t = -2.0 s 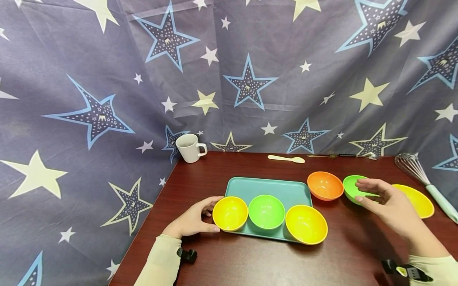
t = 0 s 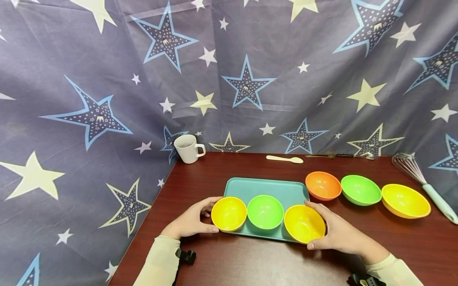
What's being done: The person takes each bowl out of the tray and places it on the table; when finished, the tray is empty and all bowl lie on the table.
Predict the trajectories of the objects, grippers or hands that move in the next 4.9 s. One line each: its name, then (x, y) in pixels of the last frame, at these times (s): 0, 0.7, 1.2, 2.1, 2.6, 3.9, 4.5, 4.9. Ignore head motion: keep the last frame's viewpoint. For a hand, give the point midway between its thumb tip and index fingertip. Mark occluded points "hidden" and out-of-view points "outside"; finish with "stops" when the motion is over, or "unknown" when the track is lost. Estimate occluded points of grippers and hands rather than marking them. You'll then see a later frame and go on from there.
yellow bowl: (305, 224) (305, 224) (306, 223) (315, 216) (328, 217) (335, 218) stops
right hand: (300, 222) (299, 223) (300, 221) (309, 214) (321, 214) (329, 214) stops

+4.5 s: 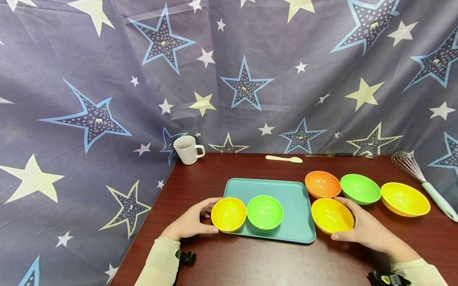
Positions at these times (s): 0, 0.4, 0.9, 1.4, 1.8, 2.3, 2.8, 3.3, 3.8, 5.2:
right hand: (328, 214) (326, 214) (326, 214) (329, 205) (323, 203) (307, 197) (288, 198) (273, 202) (264, 204) (262, 211)

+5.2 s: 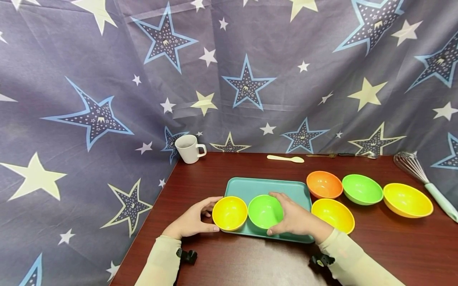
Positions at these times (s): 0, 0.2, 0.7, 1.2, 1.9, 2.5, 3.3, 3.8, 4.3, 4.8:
green bowl: (266, 212) (266, 212) (266, 211) (269, 207) (279, 204) (293, 200) (318, 199) (334, 200) (350, 204) (366, 211)
right hand: (263, 211) (263, 211) (263, 211) (265, 207) (275, 203) (290, 200) (313, 198) (331, 199) (347, 202) (361, 209)

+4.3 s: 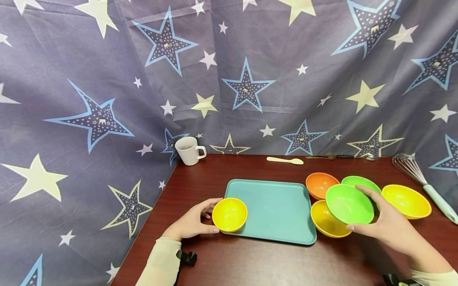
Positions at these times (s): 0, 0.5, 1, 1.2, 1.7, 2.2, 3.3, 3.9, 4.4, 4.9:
green bowl: (349, 205) (365, 211) (377, 218) (382, 221) (387, 227) (385, 229) (382, 230) (382, 228) (380, 227) (380, 224)
right hand: (346, 203) (360, 210) (374, 215) (379, 218) (384, 222) (381, 225) (378, 225) (380, 224) stops

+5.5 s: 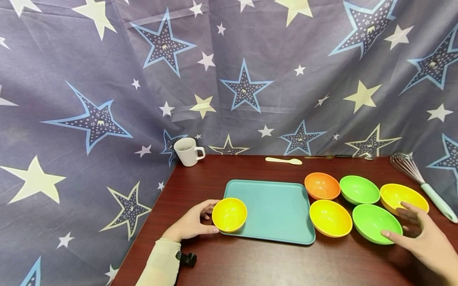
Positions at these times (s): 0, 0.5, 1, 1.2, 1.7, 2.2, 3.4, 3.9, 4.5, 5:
right hand: (386, 215) (373, 206) (335, 191) (321, 192) (292, 197) (272, 200) (252, 200) (246, 201) (240, 202) (236, 203)

